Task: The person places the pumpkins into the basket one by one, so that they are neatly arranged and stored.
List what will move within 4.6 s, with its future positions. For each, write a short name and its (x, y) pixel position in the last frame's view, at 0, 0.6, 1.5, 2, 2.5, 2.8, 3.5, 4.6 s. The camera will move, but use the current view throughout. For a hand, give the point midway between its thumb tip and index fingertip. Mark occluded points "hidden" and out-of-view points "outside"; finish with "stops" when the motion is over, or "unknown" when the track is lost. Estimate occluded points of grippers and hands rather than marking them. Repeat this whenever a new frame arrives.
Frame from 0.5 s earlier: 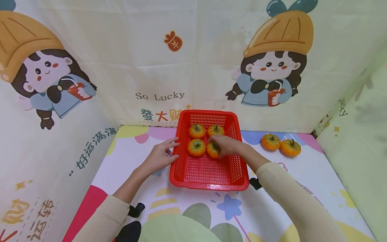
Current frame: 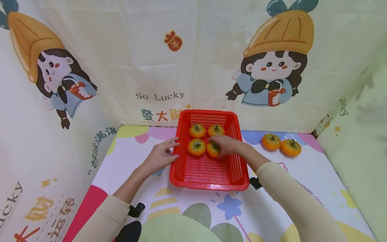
right hand: (212, 151) (213, 149) (246, 134) (266, 135) (273, 136) (272, 137) (267, 142) (267, 142)

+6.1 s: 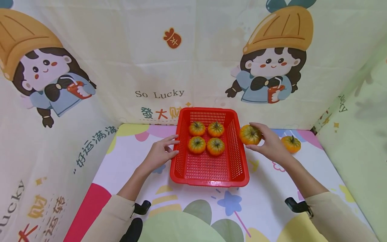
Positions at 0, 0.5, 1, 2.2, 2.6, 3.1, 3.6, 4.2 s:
small orange pumpkin: (250, 135) (231, 141) (214, 151) (198, 166) stops
right hand: (249, 135) (229, 143) (212, 154) (196, 168) (194, 169) (193, 168) (193, 168) (195, 166)

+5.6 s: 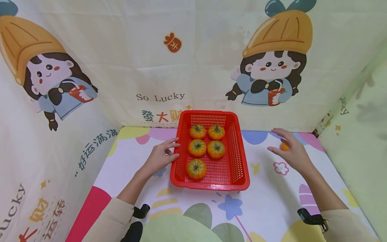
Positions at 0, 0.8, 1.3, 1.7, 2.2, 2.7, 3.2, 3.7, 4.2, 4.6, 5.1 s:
small orange pumpkin: (287, 146) (287, 146) (291, 147) (291, 147) (292, 147) (292, 147) (286, 145) (275, 143) (264, 144) (250, 145) (234, 150)
right hand: (271, 140) (299, 144) (296, 145) (295, 145) (295, 147) (295, 147) (288, 144) (276, 143) (263, 144) (250, 146) (233, 153)

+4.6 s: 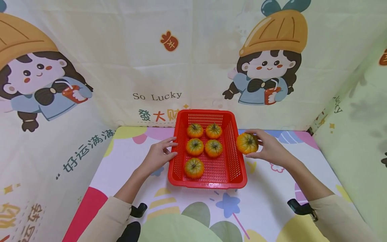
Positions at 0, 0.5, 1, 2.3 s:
small orange pumpkin: (247, 144) (232, 149) (220, 159) (215, 169)
right hand: (247, 145) (231, 152) (220, 162) (213, 173)

